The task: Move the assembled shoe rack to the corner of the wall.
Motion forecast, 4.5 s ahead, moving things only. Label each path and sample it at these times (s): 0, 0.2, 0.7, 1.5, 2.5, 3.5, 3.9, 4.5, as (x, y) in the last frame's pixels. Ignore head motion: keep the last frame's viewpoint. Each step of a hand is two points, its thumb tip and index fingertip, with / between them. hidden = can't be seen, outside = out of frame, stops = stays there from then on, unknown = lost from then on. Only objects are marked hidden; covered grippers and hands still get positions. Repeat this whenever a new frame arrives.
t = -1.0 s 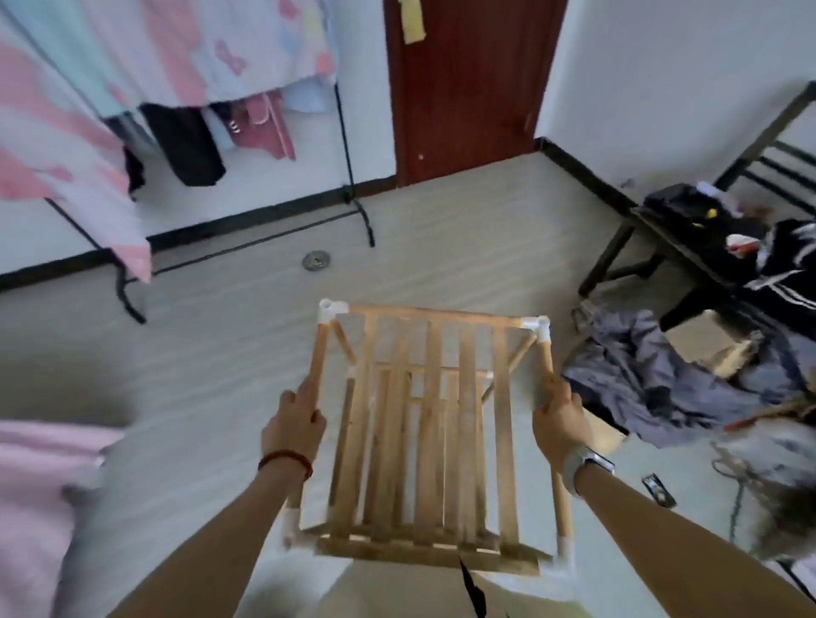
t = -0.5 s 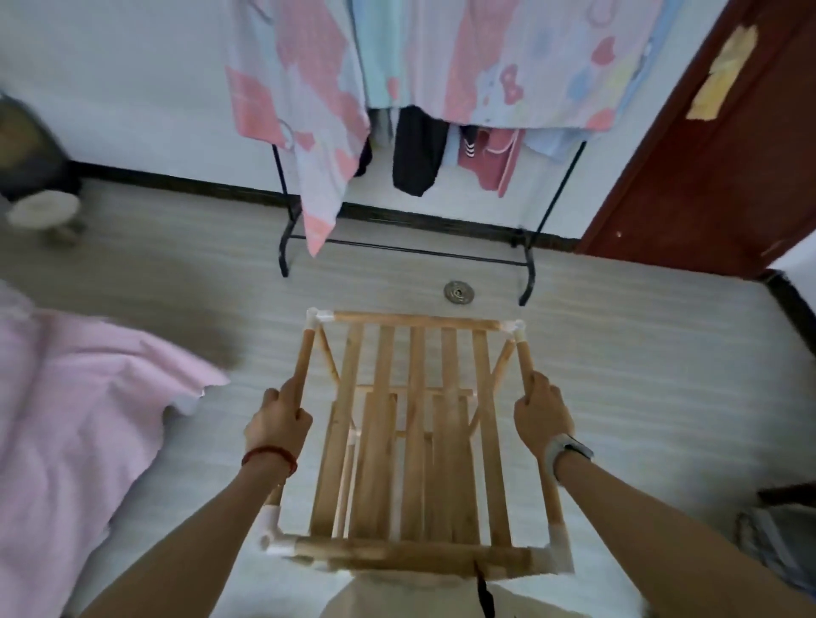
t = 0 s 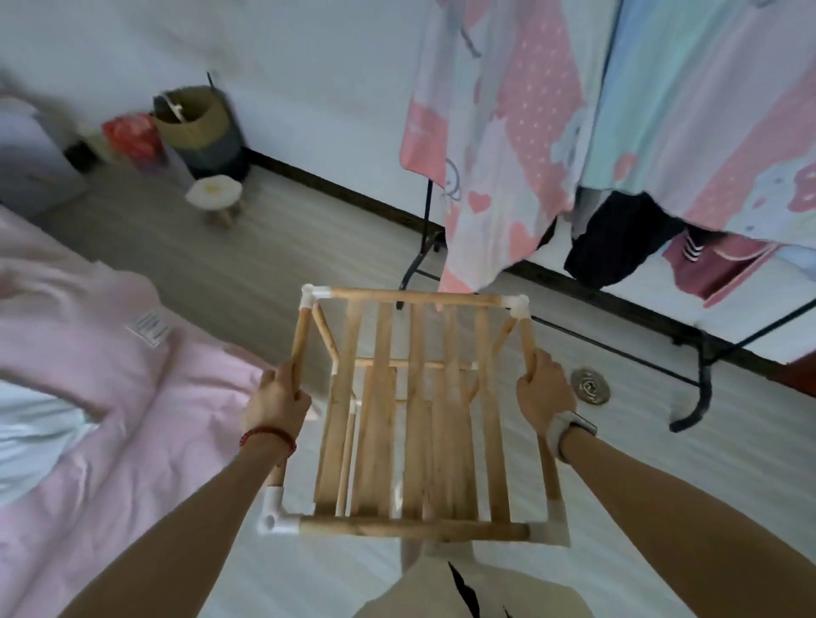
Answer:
wooden slatted shoe rack: (414, 415) (373, 316) (291, 202) (242, 94) (263, 97) (286, 115) stops
left hand: (292, 394)/(290, 365) (263, 304)/(260, 290) (203, 195)/(200, 188) (179, 82)/(174, 76) (235, 83)/(235, 85) (261, 100)/(260, 103) (260, 99)/(259, 102) (262, 109)/(263, 94)
right hand: (527, 370)/(529, 355) (455, 271)/(460, 259) (360, 164)/(360, 159) (293, 77)/(297, 75) (301, 102)/(310, 101) (321, 123)/(332, 119) (319, 121)/(330, 116) (314, 124)/(326, 116)

